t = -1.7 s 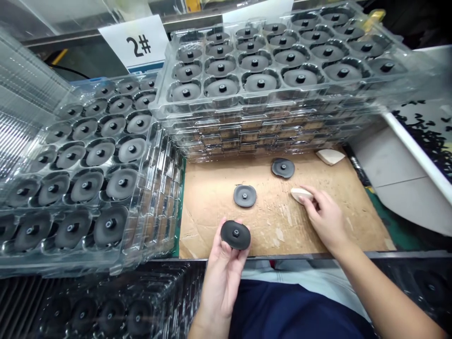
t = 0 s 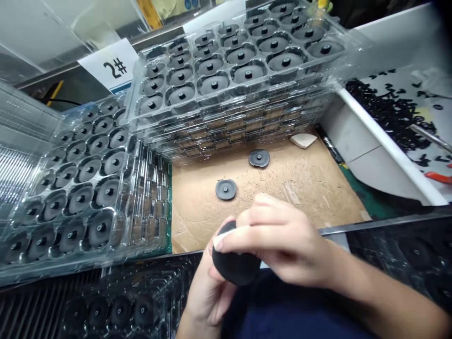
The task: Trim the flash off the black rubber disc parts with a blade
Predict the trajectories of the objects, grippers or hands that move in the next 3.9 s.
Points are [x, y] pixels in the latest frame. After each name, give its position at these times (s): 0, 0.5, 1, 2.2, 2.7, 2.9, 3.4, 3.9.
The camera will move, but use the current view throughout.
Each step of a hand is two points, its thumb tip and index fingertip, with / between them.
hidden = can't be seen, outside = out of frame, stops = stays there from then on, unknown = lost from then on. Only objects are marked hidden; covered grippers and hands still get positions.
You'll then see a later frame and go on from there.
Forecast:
black rubber disc: [236, 256] [236, 252] hidden [230, 244] [238, 244] [236, 242] [239, 242] [230, 224]
white triangular pad: [220, 241] [258, 208] [229, 247] [223, 225] [253, 259] [231, 221] [244, 206] [258, 208]
left hand: [235, 246]/[232, 219] [226, 249]/[237, 224] unknown
right hand: [249, 235]/[226, 246] [262, 210]/[250, 207] [263, 245]/[233, 248] [247, 227]/[230, 216] [254, 251]/[237, 256] [258, 225]/[237, 227] [249, 210]/[234, 209] [260, 220]/[254, 204]

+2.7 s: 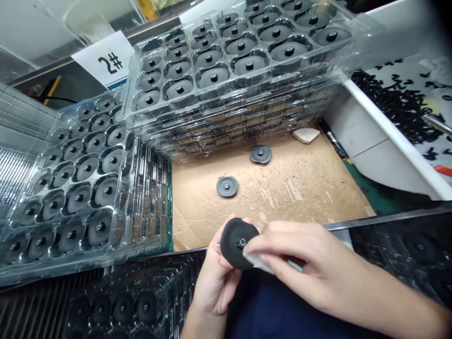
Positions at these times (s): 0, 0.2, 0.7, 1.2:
black rubber disc: [240, 243] [238, 240] [241, 240] [231, 223]
white triangular pad: [257, 260] [232, 220] [246, 205] [260, 206]
left hand: [238, 248]/[233, 217] [233, 240]/[231, 211] [231, 241]/[236, 217] [217, 225]/[231, 211]
right hand: [257, 250]/[239, 255] [261, 223]/[239, 226] [250, 208]/[235, 207] [261, 217]/[255, 202]

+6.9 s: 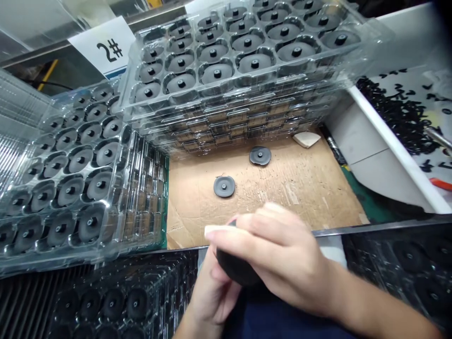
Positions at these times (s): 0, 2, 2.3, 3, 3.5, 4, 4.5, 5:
black rubber disc: [237, 262] hidden hidden [215, 243] [202, 244] [213, 239] [217, 255] [239, 280]
white triangular pad: [213, 231] [227, 230] [226, 214] [208, 268] [220, 244] [226, 230] [231, 221] [231, 221]
right hand: [254, 235]/[231, 230] [234, 242]/[215, 247] [243, 225]/[222, 226] [222, 267]/[200, 264] [232, 225]/[225, 220] [250, 224]/[243, 218] [229, 261]/[222, 245] [253, 300]/[247, 288]

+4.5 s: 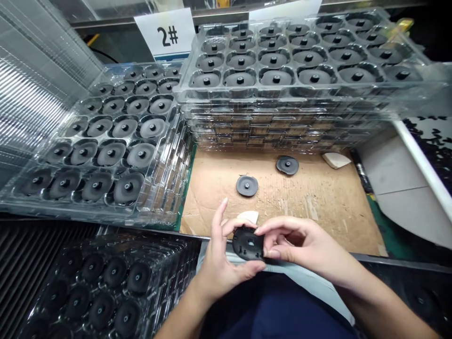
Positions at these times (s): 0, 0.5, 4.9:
black rubber disc: [249, 243] [272, 270] hidden
left hand: [262, 267]/[224, 201] [288, 312]/[248, 208] unknown
right hand: [263, 250]/[253, 236] [289, 290]/[280, 279] unknown

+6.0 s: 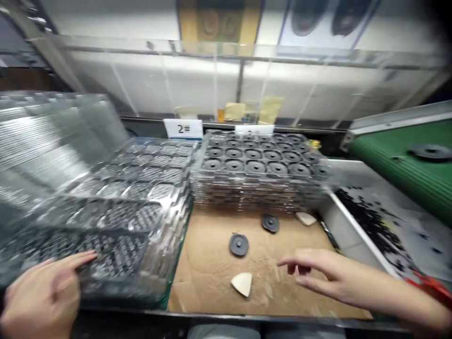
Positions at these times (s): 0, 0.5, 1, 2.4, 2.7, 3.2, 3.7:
black rubber disc: [431, 153] [442, 148] [386, 261] [208, 279] [219, 277] [267, 285] hidden
white triangular pad: [242, 283] [242, 283] [242, 283] [240, 272] [226, 311] [256, 274] [281, 260]
right hand: [301, 283]/[285, 269] [436, 125]/[448, 121] [364, 282]/[341, 232] [231, 275]/[226, 270] [221, 293]/[207, 292] [274, 291]/[258, 289] [291, 262]/[277, 257]

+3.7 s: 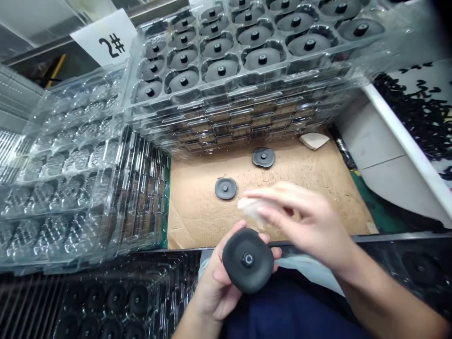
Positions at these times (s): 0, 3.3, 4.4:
white triangular pad: [252, 210] [210, 268] [230, 235]
right hand: [259, 217]/[241, 213] [256, 277]/[219, 280] [249, 238]/[232, 226]

